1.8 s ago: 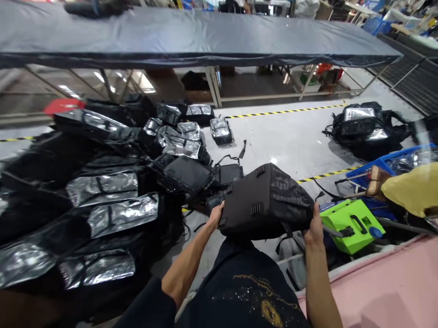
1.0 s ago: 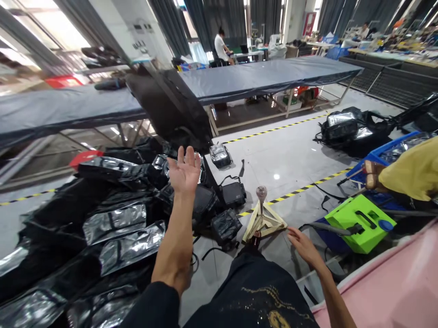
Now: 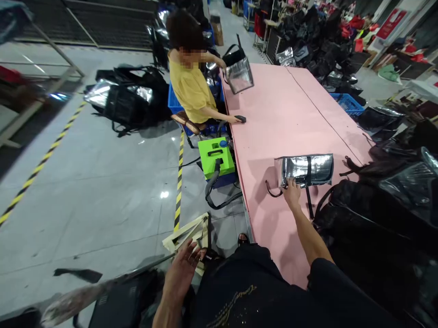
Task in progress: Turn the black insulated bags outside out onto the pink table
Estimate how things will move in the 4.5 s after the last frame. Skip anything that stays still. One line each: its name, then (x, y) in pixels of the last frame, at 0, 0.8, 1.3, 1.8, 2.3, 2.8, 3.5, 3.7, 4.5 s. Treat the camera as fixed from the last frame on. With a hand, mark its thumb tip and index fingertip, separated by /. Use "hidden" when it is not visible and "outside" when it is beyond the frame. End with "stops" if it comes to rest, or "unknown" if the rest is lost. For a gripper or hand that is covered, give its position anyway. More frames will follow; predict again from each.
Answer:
black foil-lined insulated bag: (305, 170) (258, 215) (244, 217) (247, 214) (162, 255) outside (103, 284) (94, 294) (123, 278)
left hand: (189, 247)/(190, 241) (231, 234)/(217, 211) (229, 240)/(221, 223) unknown
right hand: (283, 187)/(287, 182) (236, 211)/(232, 203) unknown

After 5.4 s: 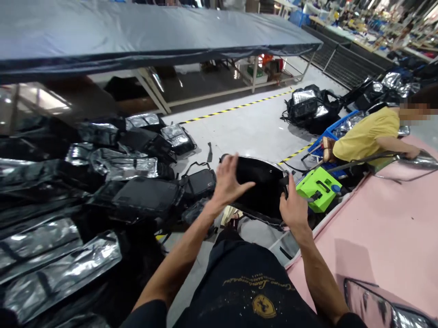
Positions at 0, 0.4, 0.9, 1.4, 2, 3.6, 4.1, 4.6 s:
black foil-lined insulated bag: (257, 189) (207, 204) (231, 210) (235, 202) (223, 190) (229, 192) (243, 194) (237, 194)
left hand: (248, 180)/(234, 155) (231, 185)/(217, 165) (227, 197)/(229, 195) (229, 194)/(235, 182) (220, 184)/(215, 176) (224, 186)/(220, 173) (217, 174)/(219, 176) (223, 180)/(220, 173)
right hand: (284, 193)/(290, 175) (260, 204)/(253, 181) (266, 198)/(254, 187) (255, 178)/(256, 175) (227, 161)/(235, 167) (241, 171)/(239, 181) (266, 170)/(267, 182) (249, 170)/(248, 181)

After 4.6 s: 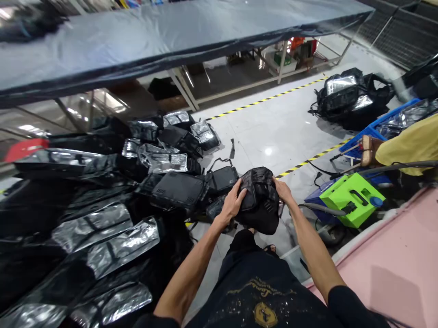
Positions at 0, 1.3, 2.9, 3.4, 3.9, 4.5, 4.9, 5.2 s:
black foil-lined insulated bag: (259, 200) (268, 209) (217, 207) (175, 235) (136, 168) (199, 135) stops
left hand: (245, 187)/(243, 177) (236, 180)/(236, 189) unknown
right hand: (273, 175)/(271, 186) (297, 203)/(295, 199) (249, 240)/(247, 234) (234, 267)/(240, 267) (249, 230)/(246, 214) (348, 266)/(348, 255) outside outside

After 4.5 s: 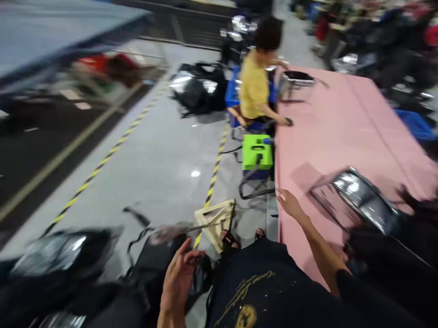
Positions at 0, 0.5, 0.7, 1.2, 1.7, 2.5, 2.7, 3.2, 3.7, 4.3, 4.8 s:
black foil-lined insulated bag: (356, 202) (368, 201) (361, 208) (331, 218) (301, 224) (177, 261) (156, 261) (148, 236) (160, 232) (181, 224) (180, 227)
left hand: (179, 257)/(187, 242) (239, 228)/(236, 222) (249, 229)/(246, 224) (255, 225)/(252, 222) unknown
right hand: (278, 198)/(276, 192) (355, 205)/(361, 198) (330, 219)/(333, 209) (324, 194)/(327, 186) (274, 195)/(270, 193) (189, 242)/(158, 251) (171, 243)/(153, 252) (154, 216)/(159, 217) (161, 204)/(168, 202) (172, 202)/(171, 198) (225, 193)/(223, 183)

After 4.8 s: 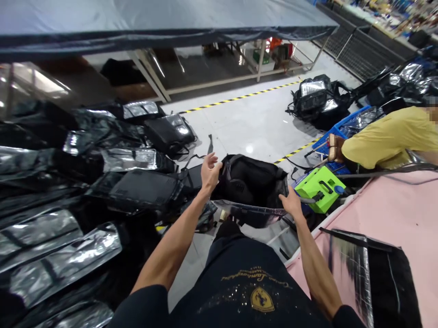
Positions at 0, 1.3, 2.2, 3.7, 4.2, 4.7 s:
black foil-lined insulated bag: (252, 189) (230, 199) (228, 195) (250, 176) (244, 190) (239, 203)
left hand: (223, 162)/(218, 152) (217, 203)/(227, 190) (218, 180)/(216, 168) unknown
right hand: (282, 193)/(285, 184) (251, 179)/(250, 171) (244, 160)/(248, 156) (269, 173)/(267, 179) unknown

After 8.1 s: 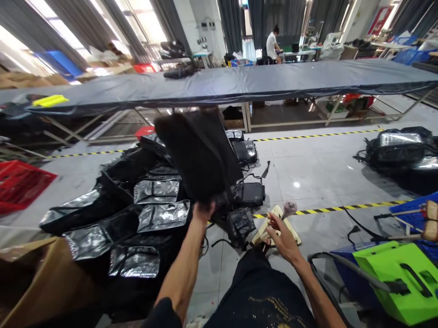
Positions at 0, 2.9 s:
left hand: (202, 187)/(208, 186) (271, 216)/(281, 210)

